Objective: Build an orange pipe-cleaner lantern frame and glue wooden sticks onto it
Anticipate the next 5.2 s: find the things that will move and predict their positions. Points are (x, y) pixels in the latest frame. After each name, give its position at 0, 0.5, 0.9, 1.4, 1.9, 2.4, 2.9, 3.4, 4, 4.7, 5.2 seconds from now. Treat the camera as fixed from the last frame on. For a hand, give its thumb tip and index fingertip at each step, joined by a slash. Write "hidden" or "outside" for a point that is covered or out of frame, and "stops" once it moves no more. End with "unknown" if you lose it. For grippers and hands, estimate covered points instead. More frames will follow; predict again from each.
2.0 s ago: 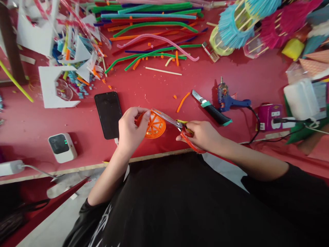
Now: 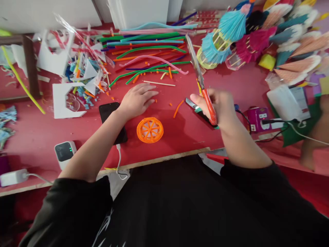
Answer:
scissors with red and yellow handles: (167, 87) (157, 63) (157, 47) (163, 38) (161, 41) (159, 40) (160, 41) (160, 41) (160, 40) (160, 42) (164, 42)
short wooden stick: (159, 84) (159, 84) (159, 84) (159, 84) (149, 85) (130, 80) (113, 76) (113, 76) (113, 76) hidden hidden
short orange pipe-cleaner piece: (178, 108) (178, 108) (178, 108) (178, 108) (178, 108) (178, 108) (178, 108) (172, 101) (166, 94) (109, 63) (112, 71)
pink pipe cleaner: (155, 58) (147, 57) hidden hidden hidden hidden hidden hidden hidden hidden hidden
green pipe cleaner: (141, 71) (136, 72) (133, 57) stops
left hand: (152, 101)/(157, 95) (145, 102)/(149, 90) (144, 92)/(146, 80) (141, 96)/(136, 81) (152, 94)/(153, 78) (130, 77)/(118, 64) (168, 103)/(175, 93) (174, 123)/(185, 118) (167, 97)/(174, 84) (120, 83)/(124, 70) (127, 81)/(123, 95)

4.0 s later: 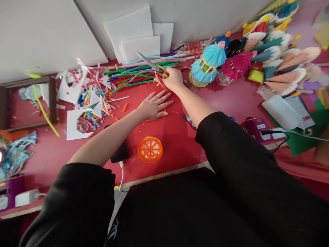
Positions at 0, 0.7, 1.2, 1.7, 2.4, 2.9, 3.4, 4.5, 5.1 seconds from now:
orange pipe-cleaner lantern frame: (150, 149) (150, 149) (150, 149) (150, 149) (151, 130) (154, 124) (155, 129) (158, 131) (155, 129)
scissors with red and yellow handles: (156, 69) (157, 70) (160, 71) (163, 95) stops
short orange pipe-cleaner piece: (165, 112) (116, 92) (117, 98) (119, 103) stops
left hand: (167, 114)/(172, 102) (124, 107)/(127, 95) (129, 106)/(127, 117) (126, 123)/(123, 130) (139, 124)/(138, 122) (143, 124)/(147, 128) (150, 130)/(147, 136) (148, 129)/(149, 132) (144, 128)/(145, 130)
right hand: (155, 80)/(163, 80) (156, 82)/(164, 80) (160, 88)/(168, 83) (164, 110)/(164, 114) (160, 129)/(162, 128) (164, 125)/(163, 125) (164, 128)/(166, 131) (167, 128)/(169, 131) (165, 128)/(165, 130)

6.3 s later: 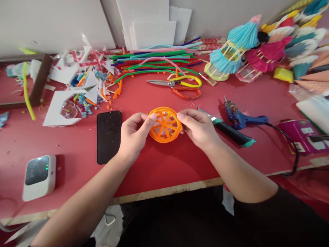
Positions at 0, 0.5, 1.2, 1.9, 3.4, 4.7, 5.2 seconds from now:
orange pipe-cleaner lantern frame: (164, 125) (155, 95) stops
left hand: (156, 115)/(151, 125) (154, 118)/(143, 121) (166, 123)/(164, 123) (170, 127)/(169, 128) (157, 115)/(154, 121) (153, 120)/(159, 120) (153, 120)/(159, 121)
right hand: (176, 114)/(178, 125) (176, 113)/(173, 108) (170, 126)/(167, 126) (172, 127)/(170, 130) (161, 110)/(170, 121) (189, 53)/(194, 52) unknown

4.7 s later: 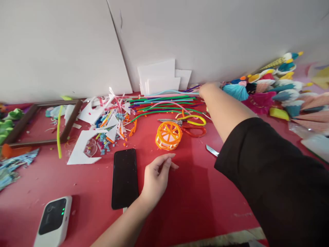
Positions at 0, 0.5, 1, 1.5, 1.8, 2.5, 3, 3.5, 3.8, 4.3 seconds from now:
wooden chopstick: hidden hidden (209, 66) (211, 166) (225, 155) (176, 166) (170, 162) (159, 161) (136, 163) (171, 155)
wooden chopstick: hidden hidden (209, 69) (217, 180) (233, 168) (181, 179) (179, 186) (164, 179) (140, 181) (174, 162)
clear and red chopstick wrapper: hidden hidden (210, 62) (198, 181) (199, 171) (184, 163) (264, 105) (103, 105) hidden hidden
left hand: (170, 160)/(175, 158) (170, 159)/(174, 159) (173, 158)/(175, 159) (177, 162)/(177, 162) (175, 161)/(176, 162) (165, 174)/(178, 163) (142, 162)/(161, 163) (146, 148)/(160, 157) (150, 150)/(154, 160) (167, 160)/(166, 156)

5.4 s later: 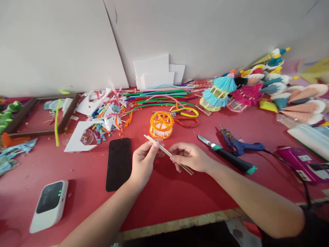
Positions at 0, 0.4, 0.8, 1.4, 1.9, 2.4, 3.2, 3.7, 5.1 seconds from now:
orange pipe-cleaner lantern frame: (161, 125) (161, 125) (161, 125) (161, 125) (148, 115) (144, 118) (146, 115) stops
scissors with red and yellow handles: (176, 115) (176, 115) (176, 115) (176, 115) (176, 115) (176, 115) (176, 115) (176, 115) (244, 111)
black and teal utility knife: (228, 156) (228, 156) (228, 156) (228, 156) (228, 156) (219, 149) (236, 121) (233, 119) (238, 119)
wooden chopstick: (170, 153) (182, 142) (186, 140) (184, 154) (169, 154) (169, 154) (169, 154) (169, 154) (200, 129)
wooden chopstick: (168, 154) (157, 158) (158, 163) (162, 166) stops
left hand: (160, 143)/(161, 145) (151, 137)/(152, 137) (158, 141)/(148, 132) (170, 143)/(147, 114) (146, 123)/(134, 99) (141, 123)/(127, 108) (136, 126)/(130, 115) (169, 144)/(172, 140) (174, 135)/(184, 130)
right hand: (169, 160)/(167, 155) (179, 146)/(179, 145) (185, 143)/(182, 134) (177, 144)/(188, 152) (171, 151)/(173, 152) (210, 149)/(209, 145) (234, 129)/(229, 124) (225, 116)/(227, 120) (217, 121)/(223, 120)

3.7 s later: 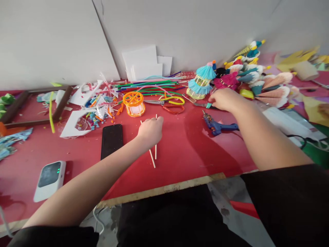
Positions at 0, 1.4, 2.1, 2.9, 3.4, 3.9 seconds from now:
scissors with red and yellow handles: (163, 102) (200, 86) (179, 126) (177, 134) stops
wooden chopstick: (156, 137) (181, 112) (145, 136) (146, 133) stops
left hand: (156, 128)/(160, 126) (160, 120)/(169, 115) (148, 130)/(152, 127) (148, 131)/(151, 128) stops
right hand: (207, 104)/(208, 107) (190, 101)/(198, 102) (176, 138)/(191, 135) (176, 149)/(192, 143) (175, 150)/(192, 144) (176, 148)/(194, 142)

